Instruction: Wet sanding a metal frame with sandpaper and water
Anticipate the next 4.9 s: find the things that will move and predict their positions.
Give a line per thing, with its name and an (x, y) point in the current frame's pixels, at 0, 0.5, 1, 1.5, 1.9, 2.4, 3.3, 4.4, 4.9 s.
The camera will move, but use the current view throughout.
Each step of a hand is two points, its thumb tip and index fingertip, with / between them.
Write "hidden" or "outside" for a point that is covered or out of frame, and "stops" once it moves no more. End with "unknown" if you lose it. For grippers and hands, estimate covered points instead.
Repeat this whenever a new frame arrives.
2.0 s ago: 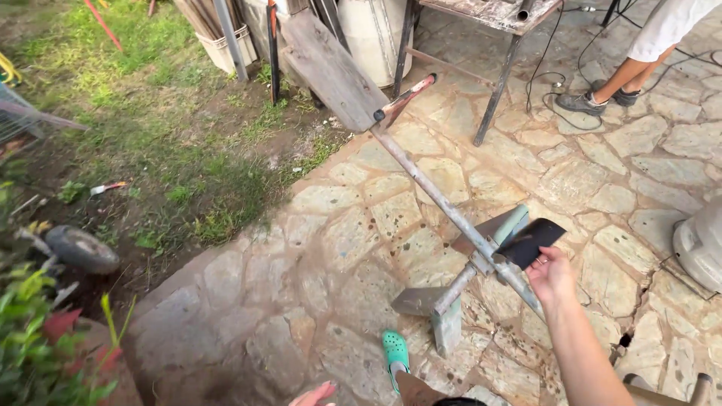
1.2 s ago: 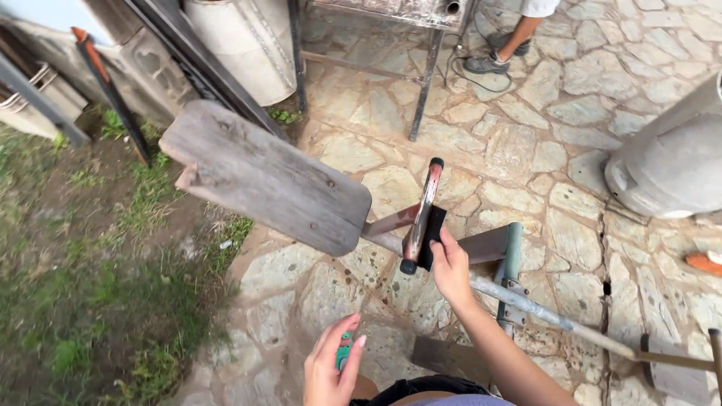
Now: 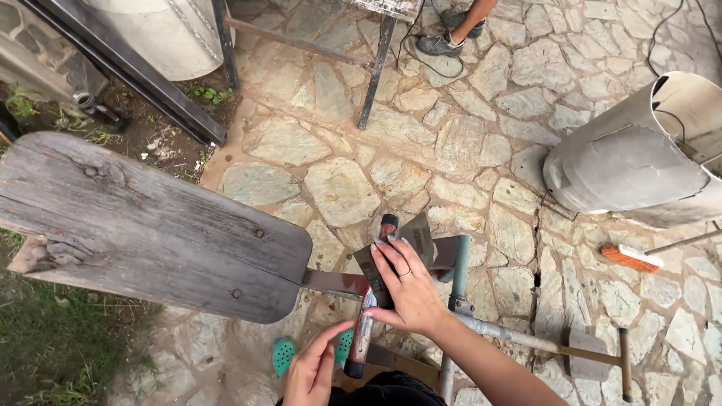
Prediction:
black sandpaper sheet: (395, 257) (409, 274) (400, 285) (404, 288) (407, 264) (401, 286) (408, 265) (417, 247) (419, 270)
left hand: (330, 341)/(353, 320) (373, 346)/(360, 315) (381, 336)/(374, 311) (380, 343)/(373, 318) (375, 343)/(372, 320) (366, 341)/(362, 315) (365, 340)/(360, 316) (373, 338)/(366, 315) (389, 350)/(384, 343)
right hand: (366, 317)/(373, 250) (425, 299)/(387, 267) (407, 317)/(382, 269) (386, 306)/(380, 273) (382, 275)/(385, 252) (379, 307)/(376, 264) (382, 280)/(378, 246) (399, 265)/(378, 238) (401, 291)/(386, 248)

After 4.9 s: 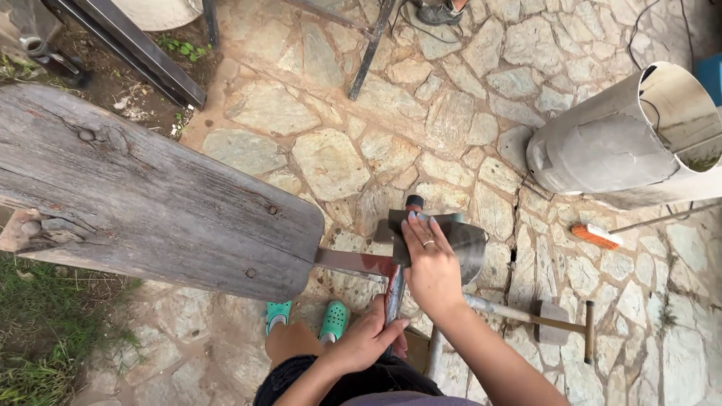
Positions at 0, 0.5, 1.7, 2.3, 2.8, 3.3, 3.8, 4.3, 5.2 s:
black sandpaper sheet: (438, 245) (441, 265) (444, 248) (422, 243) (420, 263) (411, 244) (412, 270) (415, 267) (422, 260)
left hand: (407, 321)/(400, 314) (421, 345)/(404, 312) (415, 344)/(396, 320) (401, 334)/(381, 308) (383, 321)/(372, 284) (355, 306)/(357, 288) (337, 305)/(348, 285) (347, 305)/(354, 284) (354, 308)/(354, 287)
right hand: (418, 264)/(405, 222) (424, 282)/(407, 239) (408, 261)/(410, 216) (405, 236)/(410, 212) (400, 279)/(405, 251) (402, 278)/(405, 233) (388, 296)/(400, 270) (404, 272)/(414, 250) (400, 280)/(406, 241)

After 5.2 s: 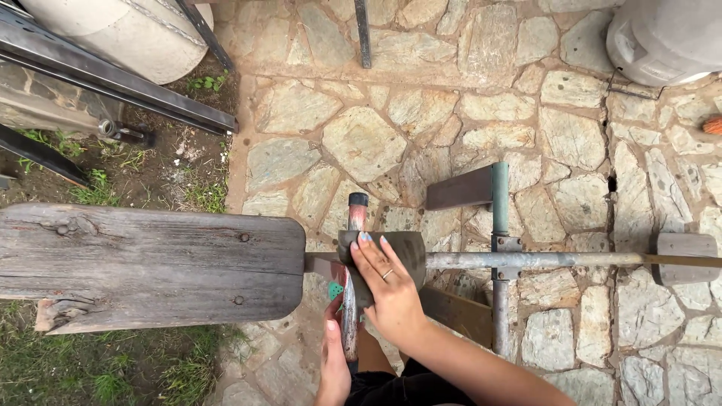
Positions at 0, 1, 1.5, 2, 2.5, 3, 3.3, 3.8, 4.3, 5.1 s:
black sandpaper sheet: (384, 262) (394, 250) (405, 255) (406, 251) (402, 262) (415, 256) (423, 249) (423, 259) (397, 276) (383, 278)
left hand: (329, 322)/(343, 295) (335, 306)/(344, 281) (350, 311)/(356, 284) (378, 307)/(389, 307) (388, 330)/(391, 319) (387, 350)/(390, 331) (384, 352)/(401, 319) (395, 355)/(399, 331) (397, 354)/(401, 335) (389, 347)/(391, 296)
right hand: (367, 287)/(354, 248) (362, 266)/(347, 238) (372, 272)/(354, 244) (377, 277)/(357, 243) (383, 276)/(362, 253) (388, 271)/(376, 248) (387, 265)/(383, 242) (386, 271)/(379, 248) (386, 293)/(358, 260) (377, 310)/(353, 261)

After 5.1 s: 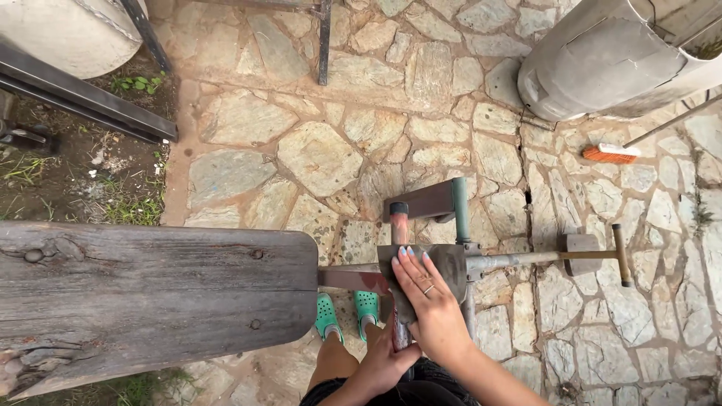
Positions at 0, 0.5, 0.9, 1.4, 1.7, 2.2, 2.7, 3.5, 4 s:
black sandpaper sheet: (423, 276) (411, 261) (413, 274) (423, 276) (416, 271) (422, 269) (424, 253) (438, 261) (440, 276)
left hand: (421, 345)/(411, 297) (412, 345)/(403, 324) (405, 346)/(407, 328) (408, 346)/(412, 347) (397, 339)/(365, 334) (429, 341)/(361, 304) (439, 340)/(369, 298) (436, 335)/(370, 294) (432, 334)/(370, 291)
right hand: (415, 308)/(394, 262) (401, 277)/(403, 250) (397, 284)/(403, 258) (419, 271)/(407, 250) (426, 226)/(401, 237) (428, 204)/(394, 228) (429, 185)/(400, 217) (443, 200)/(427, 216) (440, 218)/(425, 237)

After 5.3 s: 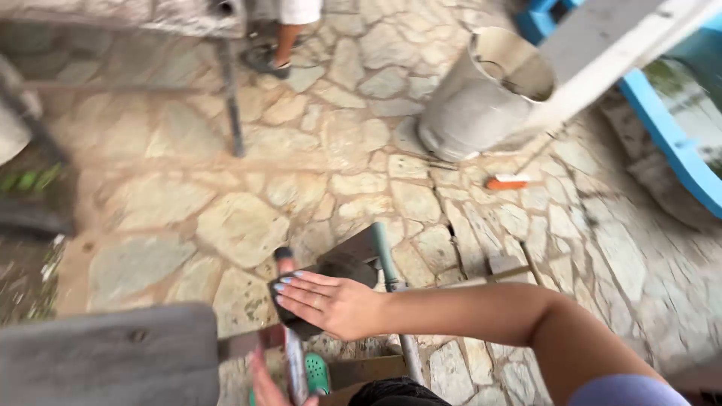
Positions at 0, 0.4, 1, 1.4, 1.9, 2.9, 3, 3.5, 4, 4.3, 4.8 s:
black sandpaper sheet: (322, 295) (326, 287) (298, 281) (223, 281) (209, 254) (266, 269) (263, 272) (247, 263) (235, 273) (291, 264) (314, 282)
right hand: (311, 326)/(280, 309) (299, 317)/(275, 299) (285, 307)/(276, 278) (237, 215)/(231, 228) (337, 263)/(322, 252) (335, 271)/(316, 256) (337, 268)/(316, 253) (297, 249)/(290, 280) (300, 241)/(271, 251) (309, 235)/(283, 266) (357, 252)/(311, 246)

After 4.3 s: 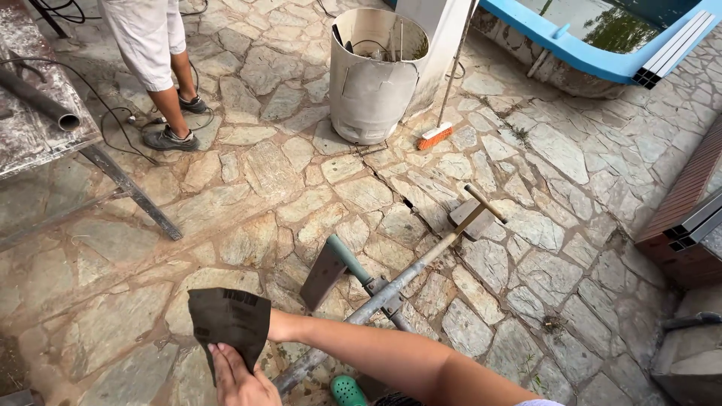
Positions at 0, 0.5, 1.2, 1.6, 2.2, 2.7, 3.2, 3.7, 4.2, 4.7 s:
black sandpaper sheet: (230, 329) (256, 336) (240, 323) (241, 309) (207, 335) (248, 335) (249, 328) (261, 336) (261, 341) (245, 348)
left hand: (254, 357)/(220, 344) (271, 379)/(243, 356) (230, 340)/(248, 337) (225, 324)/(253, 318) (226, 356)/(240, 396) (255, 384)/(231, 349) (254, 369)/(236, 334) (265, 372)/(250, 338) (259, 387)/(246, 346) (242, 372)/(234, 352)
right hand: (232, 295)/(226, 334) (284, 288)/(245, 301) (406, 320)/(369, 324) (460, 328)/(420, 327) (385, 283)/(356, 293) (359, 272)/(331, 280) (362, 266)/(335, 270) (357, 276)/(333, 277) (372, 280)/(346, 276) (379, 295)/(357, 280)

